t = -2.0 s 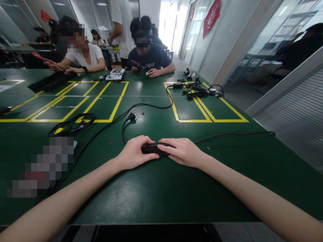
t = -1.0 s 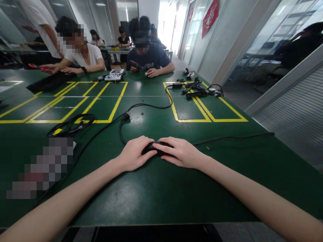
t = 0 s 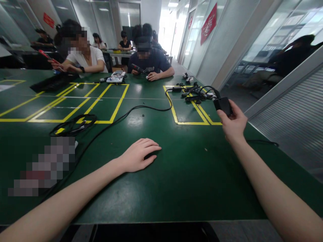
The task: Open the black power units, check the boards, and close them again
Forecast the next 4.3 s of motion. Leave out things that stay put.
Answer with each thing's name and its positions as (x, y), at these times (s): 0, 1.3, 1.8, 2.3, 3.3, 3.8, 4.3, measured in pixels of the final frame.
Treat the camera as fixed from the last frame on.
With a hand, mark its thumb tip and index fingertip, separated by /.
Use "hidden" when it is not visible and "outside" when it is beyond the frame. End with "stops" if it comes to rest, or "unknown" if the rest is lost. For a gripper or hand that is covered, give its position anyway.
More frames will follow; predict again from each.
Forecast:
black power unit bottom shell: (223, 108) (222, 122) (219, 124) (219, 124) (219, 124) (217, 123) (215, 122)
black power unit lid: (224, 106) (223, 119) (226, 120) (225, 119) hidden hidden (220, 119)
circuit board with black power cord: hidden hidden (219, 122) (221, 122) (226, 120) (223, 121) (220, 122)
right hand: (217, 110)/(221, 100) (216, 118)/(220, 118) (233, 117)/(227, 124) unknown

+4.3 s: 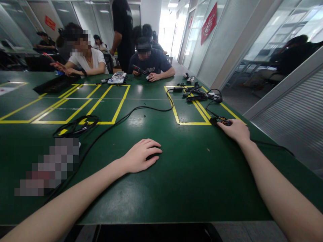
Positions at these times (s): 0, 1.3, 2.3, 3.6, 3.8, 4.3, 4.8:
black power unit bottom shell: (217, 122) (156, 172) (158, 158) stops
black power unit lid: (222, 119) (157, 141) (156, 135) stops
circuit board with black power cord: (222, 122) (159, 156) (158, 149) (158, 145) (158, 144) (158, 142) (160, 146)
left hand: (158, 157)/(163, 155) (159, 165)/(160, 143) (156, 153)/(157, 140) (150, 144)/(152, 140) (150, 144)/(152, 140) (150, 141)/(152, 139) (151, 145)/(152, 147)
right hand: (216, 122)/(222, 124) (160, 160)/(157, 154) (163, 147)/(161, 145) (163, 150)/(161, 146) (163, 147)/(161, 145) (164, 142)/(163, 141) (170, 144)/(169, 146)

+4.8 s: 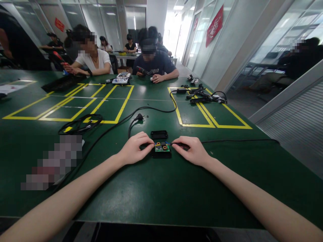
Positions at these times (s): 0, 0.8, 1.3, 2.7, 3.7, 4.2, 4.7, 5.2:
black power unit lid: (159, 134) (159, 134) (159, 134) (161, 138) (161, 140) (161, 146) (161, 147) (162, 150)
left hand: (153, 145)/(154, 147) (150, 148)/(151, 150) (150, 149)/(152, 151) (154, 155)/(156, 144) (154, 155)/(154, 145) (154, 155)/(159, 142) (156, 153)/(157, 146) (158, 155)/(157, 149)
right hand: (172, 145)/(171, 147) (171, 147)/(169, 148) (171, 152)/(171, 152) (167, 144)/(164, 135) (168, 141)/(163, 136) (168, 143)/(165, 147) (165, 155)/(158, 143) (160, 158)/(159, 146)

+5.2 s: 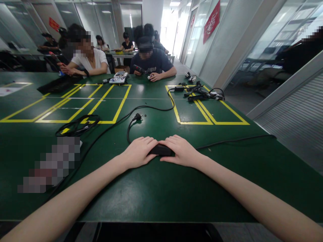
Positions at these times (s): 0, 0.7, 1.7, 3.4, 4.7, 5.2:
black power unit bottom shell: (160, 153) (160, 153) (159, 149) (223, 116) (223, 122) (223, 122)
black power unit lid: (160, 149) (160, 150) (159, 145) (224, 113) hidden (228, 118)
right hand: (159, 157)/(158, 145) (162, 155)/(160, 148) (164, 153)/(158, 141) (221, 115)/(225, 106) unknown

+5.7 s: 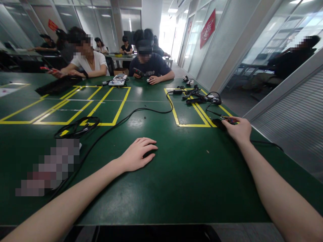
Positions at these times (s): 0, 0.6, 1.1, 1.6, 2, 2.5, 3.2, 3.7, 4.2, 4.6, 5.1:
black power unit bottom shell: (219, 124) (215, 125) (166, 151) (162, 163) (162, 160) (162, 160) (162, 160) (162, 160) (162, 157) (161, 153) (161, 151)
black power unit lid: hidden hidden (167, 140) (161, 140) stops
circuit board with black power cord: (229, 120) (220, 124) (170, 146) (163, 152) (162, 149) (161, 149) (159, 147) (160, 146) (162, 154) (161, 150) (161, 148)
right hand: (223, 121)/(227, 119) (214, 125)/(218, 123) (167, 152)/(164, 144) (162, 158)/(159, 150) (162, 155)/(159, 145) (162, 154)/(159, 145) (162, 150)/(158, 143) (172, 146)/(171, 147) (170, 154)/(168, 154) (170, 151)/(167, 150) (170, 150)/(167, 149)

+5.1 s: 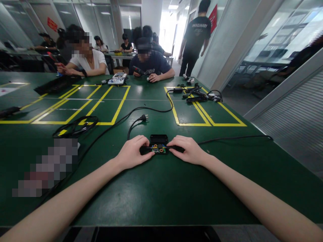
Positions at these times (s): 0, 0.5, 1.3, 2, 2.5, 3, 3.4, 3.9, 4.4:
black power unit lid: (159, 138) (159, 138) (159, 138) (160, 141) (160, 141) (160, 141) (160, 146) (160, 147) (159, 149)
left hand: (152, 152)/(147, 149) (146, 149)/(148, 151) (149, 149)/(148, 151) (153, 155)/(155, 133) (153, 155)/(156, 133) (152, 155)/(156, 136) (153, 156)/(153, 146) (154, 153)/(153, 149) (157, 154)/(156, 149)
right hand: (170, 149)/(166, 149) (169, 151)/(169, 153) (167, 138)/(165, 133) (166, 143)/(164, 137) (166, 144)/(165, 139) (166, 144)/(165, 140) (170, 137)/(164, 143) (164, 157)/(156, 144) (162, 156)/(156, 148)

